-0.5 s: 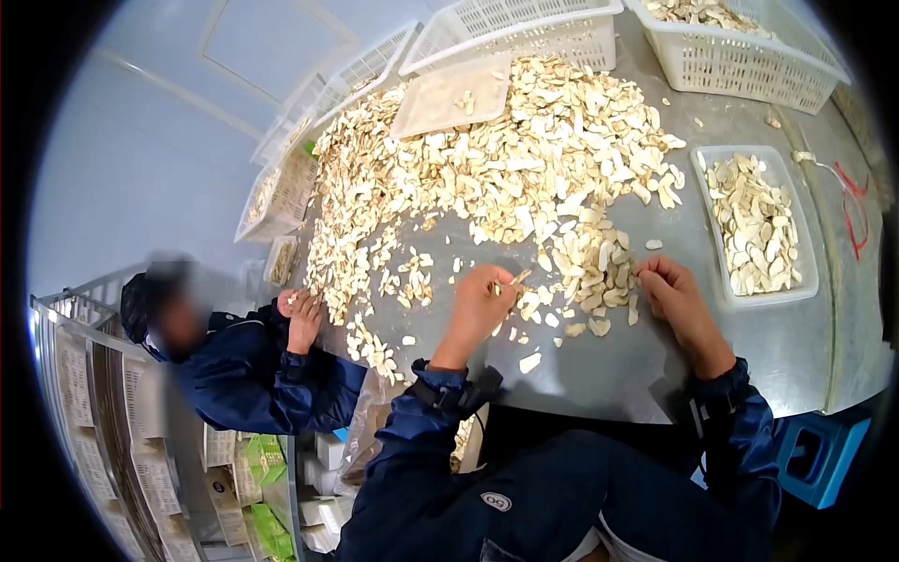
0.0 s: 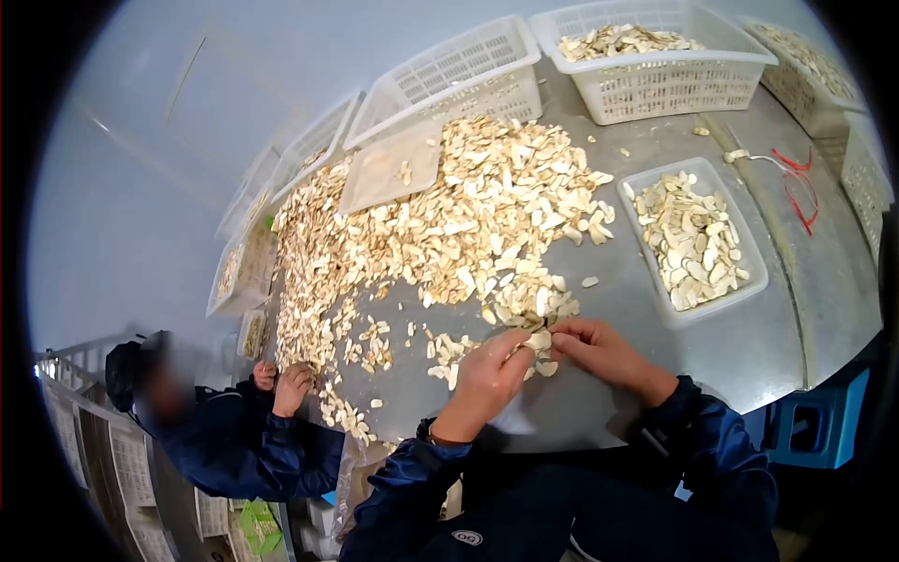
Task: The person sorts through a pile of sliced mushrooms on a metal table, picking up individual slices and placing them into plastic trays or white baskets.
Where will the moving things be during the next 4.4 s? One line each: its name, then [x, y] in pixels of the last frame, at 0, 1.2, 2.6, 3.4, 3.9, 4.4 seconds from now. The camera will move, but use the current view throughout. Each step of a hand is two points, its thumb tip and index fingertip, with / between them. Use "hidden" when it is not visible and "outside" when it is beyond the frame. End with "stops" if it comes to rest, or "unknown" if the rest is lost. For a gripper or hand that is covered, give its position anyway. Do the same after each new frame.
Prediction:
handful of mushroom slices: hidden [546, 356] [597, 320] [598, 319] [593, 327] [578, 337]
pale mushroom slice: hidden hidden hidden hidden [500, 324] [553, 334]
left hand: [525, 356]/[530, 351] [535, 333]/[539, 319] [478, 303]/[478, 292] [472, 355]/[471, 344] [498, 331]/[498, 321] [550, 347]/[553, 332]
right hand: [555, 339]/[545, 344] [563, 317]/[534, 340] [599, 284]/[576, 304] [597, 284]/[574, 304] [586, 294]/[568, 314] [552, 344]/[556, 340]

